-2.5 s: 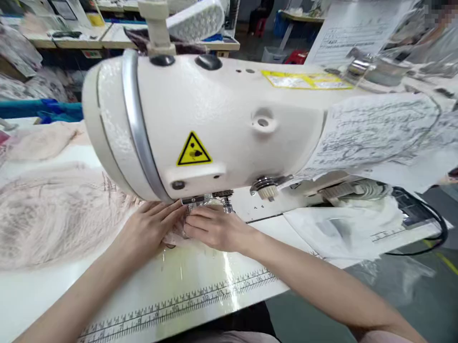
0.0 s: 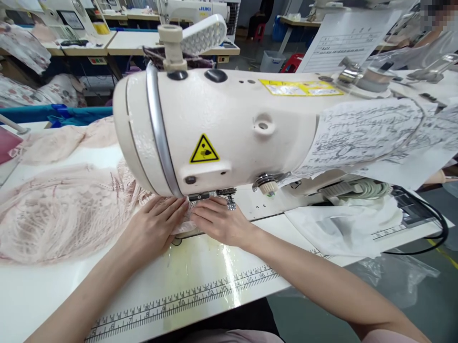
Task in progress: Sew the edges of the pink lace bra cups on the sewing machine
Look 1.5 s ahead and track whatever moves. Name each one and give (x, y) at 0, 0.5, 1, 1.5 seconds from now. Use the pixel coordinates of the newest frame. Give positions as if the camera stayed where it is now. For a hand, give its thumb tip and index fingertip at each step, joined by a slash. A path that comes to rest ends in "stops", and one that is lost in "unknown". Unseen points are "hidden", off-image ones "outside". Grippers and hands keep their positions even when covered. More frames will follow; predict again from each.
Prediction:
right hand: (200, 214)/(194, 217) (205, 211)/(198, 215) (207, 208)/(199, 208) (213, 206)/(199, 202)

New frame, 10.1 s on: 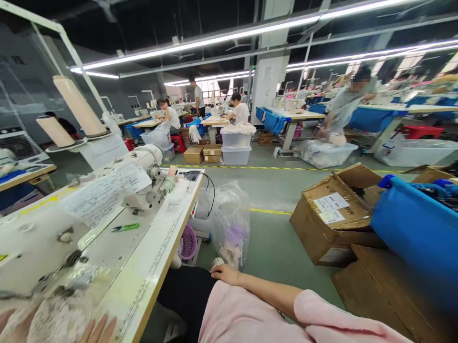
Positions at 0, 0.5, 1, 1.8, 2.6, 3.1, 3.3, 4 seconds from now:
pink lace bra cup: (57, 316) (57, 316) (57, 316) (53, 326) (80, 312) (78, 322) (78, 323) (82, 313)
right hand: (205, 273)/(205, 268) (205, 282)/(202, 282) (149, 269)/(137, 278) (95, 309)/(86, 309) (89, 297)/(84, 301) (90, 302)/(81, 316) (90, 303)/(81, 317) (89, 290)/(85, 300)

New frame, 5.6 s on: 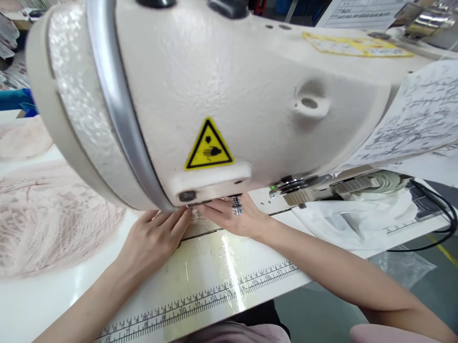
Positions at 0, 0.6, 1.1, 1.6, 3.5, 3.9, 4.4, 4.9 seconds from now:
pink lace bra cup: (194, 215) (186, 213) (186, 214) (190, 214) (188, 210) (187, 210) stops
left hand: (182, 221)/(192, 212) (183, 221)/(189, 214) (180, 223)/(188, 219) (186, 224)/(195, 211) (186, 217)/(195, 202) (179, 217)/(194, 206) (184, 217)/(186, 205) (184, 217)/(185, 207)

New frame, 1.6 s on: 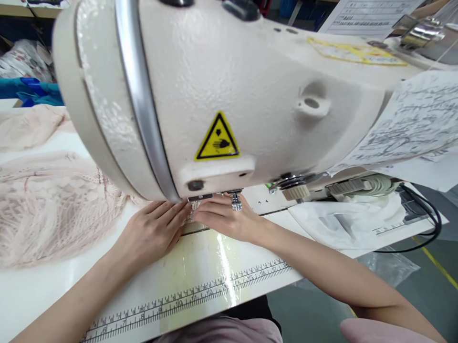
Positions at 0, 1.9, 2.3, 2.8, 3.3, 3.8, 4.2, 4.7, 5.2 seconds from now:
pink lace bra cup: (190, 210) (188, 206) (186, 205) (183, 205) (184, 206) (180, 205) (181, 205) (144, 183) (148, 189)
pink lace bra cup: (52, 210) (52, 210) (52, 210) (52, 210) (52, 210) (52, 210) (52, 210) (52, 210) (17, 217)
left hand: (185, 220)/(194, 207) (184, 212)/(194, 198) (178, 212)/(193, 202) (183, 212)/(185, 201) (183, 212)/(184, 203) (185, 208)/(176, 213) (189, 208)/(177, 212) (178, 198)/(178, 198) (91, 201)/(100, 190)

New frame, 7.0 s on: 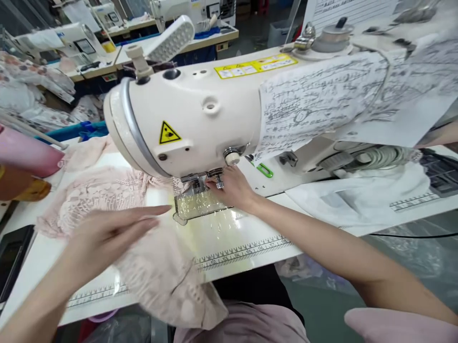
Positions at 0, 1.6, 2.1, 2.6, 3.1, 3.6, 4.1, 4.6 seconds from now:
pink lace bra cup: hidden (191, 237) (190, 231) (184, 215) (182, 214) (186, 210) (186, 213) (182, 213)
right hand: (210, 180)/(209, 184) (209, 187)/(197, 186) (208, 186)/(201, 186) (216, 201)/(209, 208) (217, 208)/(215, 214) (214, 207)/(202, 205) (204, 211)/(200, 212) (202, 212)/(198, 213)

